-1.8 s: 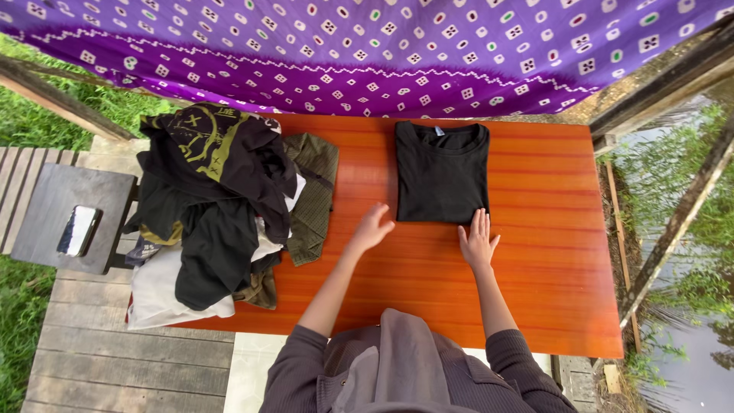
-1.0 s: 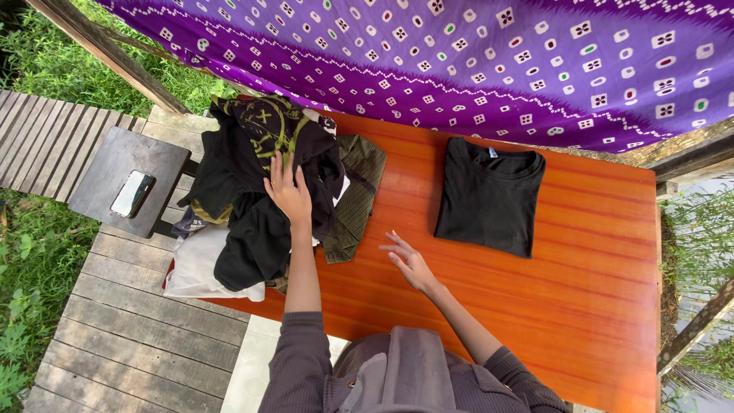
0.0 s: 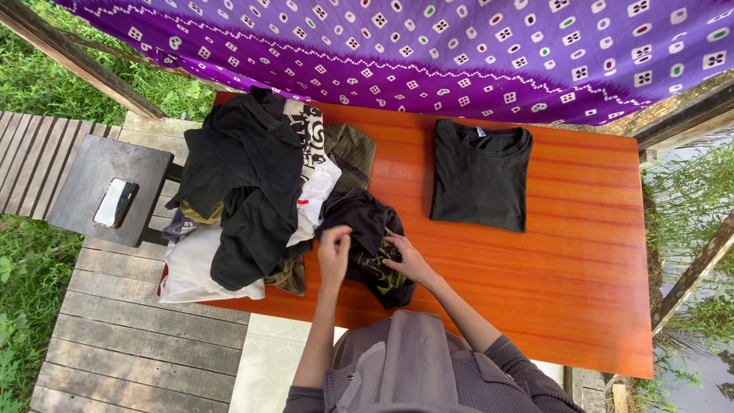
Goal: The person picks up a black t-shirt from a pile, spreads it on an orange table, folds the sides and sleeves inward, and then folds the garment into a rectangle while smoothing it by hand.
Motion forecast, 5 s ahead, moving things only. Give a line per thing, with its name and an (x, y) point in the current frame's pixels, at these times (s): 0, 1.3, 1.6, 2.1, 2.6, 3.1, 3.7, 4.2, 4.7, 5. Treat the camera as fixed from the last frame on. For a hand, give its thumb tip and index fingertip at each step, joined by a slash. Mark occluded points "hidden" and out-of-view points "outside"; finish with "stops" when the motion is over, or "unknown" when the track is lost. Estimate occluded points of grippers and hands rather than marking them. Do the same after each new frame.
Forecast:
black t-shirt with yellow-green print: (367, 243) (393, 247) (411, 224) (410, 222) (422, 222) (422, 220) (418, 225) (410, 225) stops
left hand: (347, 236)/(347, 231) (285, 191)/(298, 176) (340, 195)/(340, 179) (405, 261)/(395, 266) (392, 253)/(392, 241) (395, 247)/(403, 247) (290, 203)/(299, 198) (374, 248)/(376, 245) (389, 273)/(385, 247) (370, 246)/(369, 237)
right hand: (385, 261)/(385, 240) (492, 233)/(486, 229) (470, 229)/(475, 220) (429, 259)/(429, 256) (498, 244)/(502, 239) (461, 247)/(453, 256) (560, 251)/(549, 241) (457, 260)/(451, 247) (422, 279)/(424, 259) (453, 259)/(452, 255)

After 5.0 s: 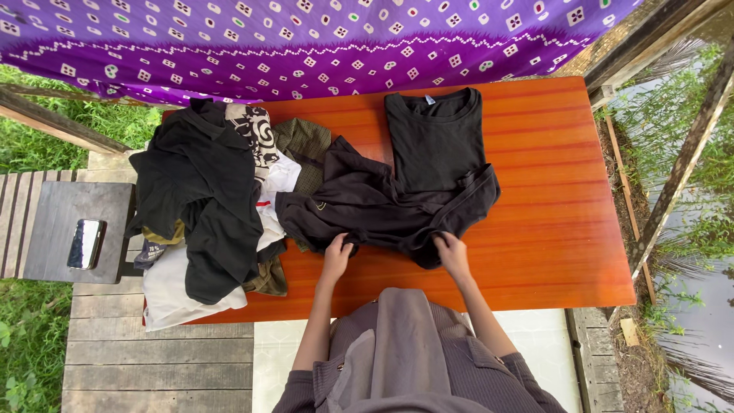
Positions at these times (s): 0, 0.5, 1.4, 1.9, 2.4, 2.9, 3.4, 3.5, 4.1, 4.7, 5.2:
black t-shirt with yellow-green print: (385, 212) (394, 207) (398, 217) (398, 218) (381, 210) (387, 213) (396, 200) (394, 194) (415, 94) (414, 189) (418, 197)
left hand: (352, 240)/(349, 231) (301, 232)/(304, 225) (303, 220)/(297, 209) (311, 247)/(302, 241) (283, 221)/(261, 195) (275, 226)/(283, 234) (267, 195)/(264, 178) (265, 176)/(262, 162) (221, 143)/(215, 118) (288, 250)/(289, 247) (301, 263)/(296, 261)
right hand: (435, 236)/(433, 232) (521, 220)/(514, 218) (493, 219)/(506, 210) (501, 224)/(508, 231) (502, 204)/(495, 202) (518, 203)/(507, 207) (549, 176)/(540, 174) (538, 165)/(530, 163) (666, 69)/(642, 70) (544, 198)/(545, 199) (546, 223)/(556, 221)

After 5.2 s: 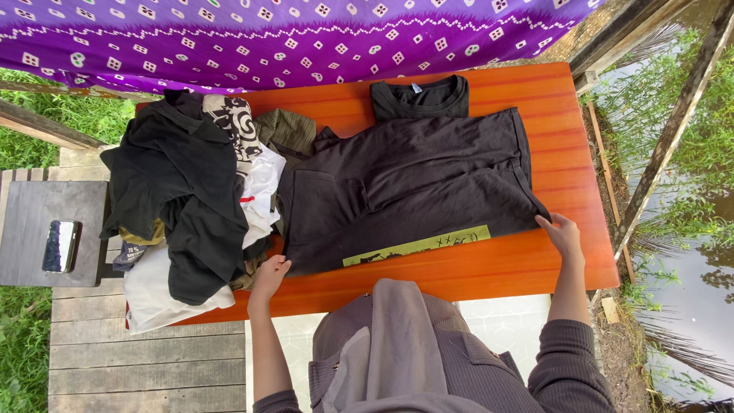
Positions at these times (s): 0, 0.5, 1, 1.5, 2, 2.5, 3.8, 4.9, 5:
left hand: (290, 260)/(285, 258) (287, 264)/(282, 261) (284, 271)/(281, 267) (338, 227)/(324, 209) (336, 227)/(324, 210) (336, 226)/(325, 209) (335, 228)/(323, 212) (309, 191)/(303, 187) (311, 192)/(306, 189)
right hand: (534, 214)/(544, 212) (536, 218)/(544, 221) (543, 228)/(553, 226) (436, 221)/(449, 198) (483, 218)/(503, 198) (522, 187)/(542, 177) (414, 234)/(423, 208) (462, 204)/(480, 186) (438, 201)/(444, 188)

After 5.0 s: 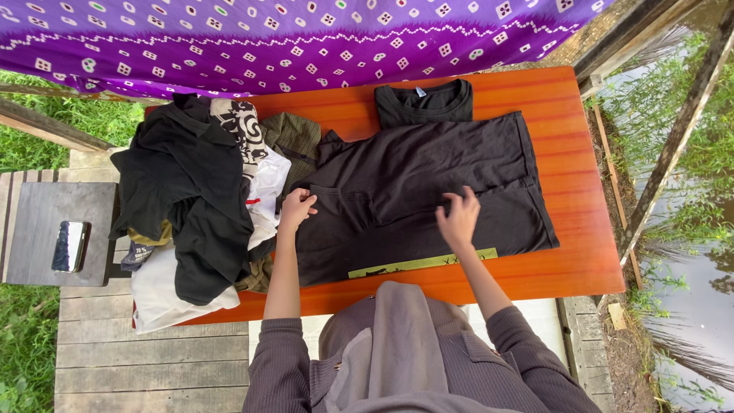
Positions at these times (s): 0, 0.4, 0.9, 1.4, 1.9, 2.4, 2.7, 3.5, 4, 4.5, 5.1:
left hand: (315, 197)/(310, 194) (316, 198)/(312, 199) (312, 198)/(314, 200) (304, 227)/(314, 225) (314, 234)/(308, 223) (323, 244)/(311, 223) (314, 249)/(305, 226) (316, 259)/(307, 234) (305, 231)/(302, 222) (288, 243)/(284, 236) (289, 268)/(285, 269)
right hand: (442, 207)/(448, 194) (377, 208)/(375, 199) (369, 206)/(372, 200) (386, 215)/(380, 213) (379, 222)/(376, 212) (376, 229)/(372, 213) (384, 219)/(379, 213) (383, 232)/(378, 219) (381, 220)/(379, 211) (394, 214)/(399, 202) (411, 233)/(425, 209)

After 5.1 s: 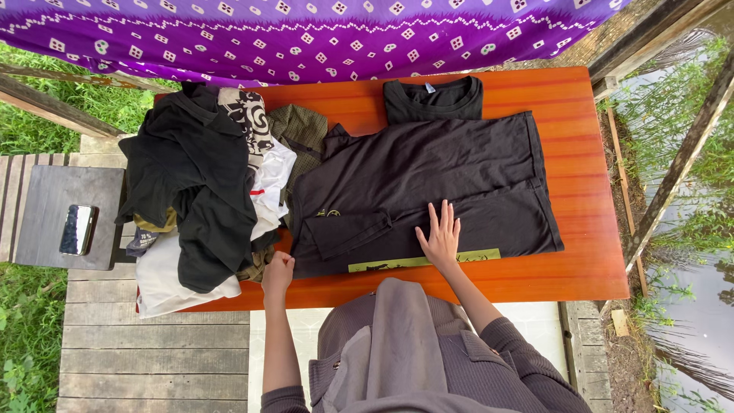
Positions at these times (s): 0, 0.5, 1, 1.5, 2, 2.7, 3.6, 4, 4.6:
left hand: (294, 258)/(289, 259) (310, 227)/(307, 215) (307, 222)/(304, 220) (305, 221)/(303, 217) (322, 238)/(314, 245) (314, 243)/(307, 221) (341, 236)/(325, 218) (341, 237)/(324, 219) (310, 250)/(293, 241)
right hand: (417, 228)/(432, 204) (398, 219)/(399, 212) (392, 221)/(391, 214) (383, 217)/(378, 202) (379, 213)/(387, 217) (384, 227)/(381, 211) (493, 203)/(525, 189) (546, 232)/(567, 238) (550, 229)/(557, 244)

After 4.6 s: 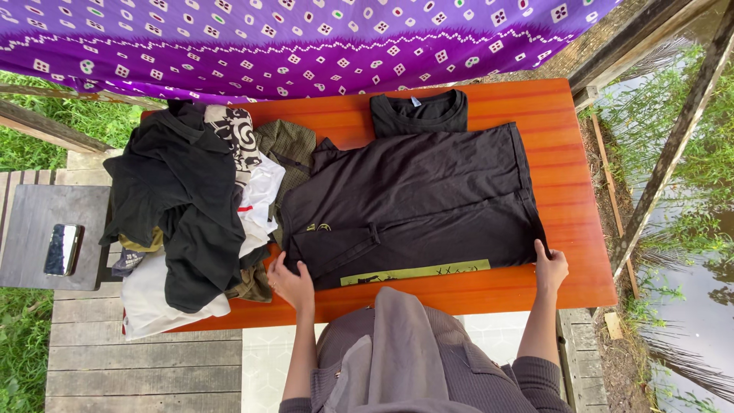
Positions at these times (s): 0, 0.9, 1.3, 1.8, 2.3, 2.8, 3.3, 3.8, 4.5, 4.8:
left hand: (300, 262)/(282, 254) (286, 268)/(279, 271) (293, 268)/(285, 273) (289, 276)/(281, 280) (286, 193)/(286, 188) (331, 201)/(313, 207) (299, 152)/(293, 150) (295, 154)/(290, 147) (314, 166)/(303, 169) (293, 149)/(288, 152)
right hand: (536, 234)/(544, 249) (541, 236)/(547, 237) (546, 239)/(550, 234) (547, 249)/(555, 246) (472, 222)/(482, 215) (447, 227)/(454, 217) (447, 227)/(454, 218) (448, 217)/(456, 208) (424, 156)/(425, 135) (448, 163)/(452, 152)

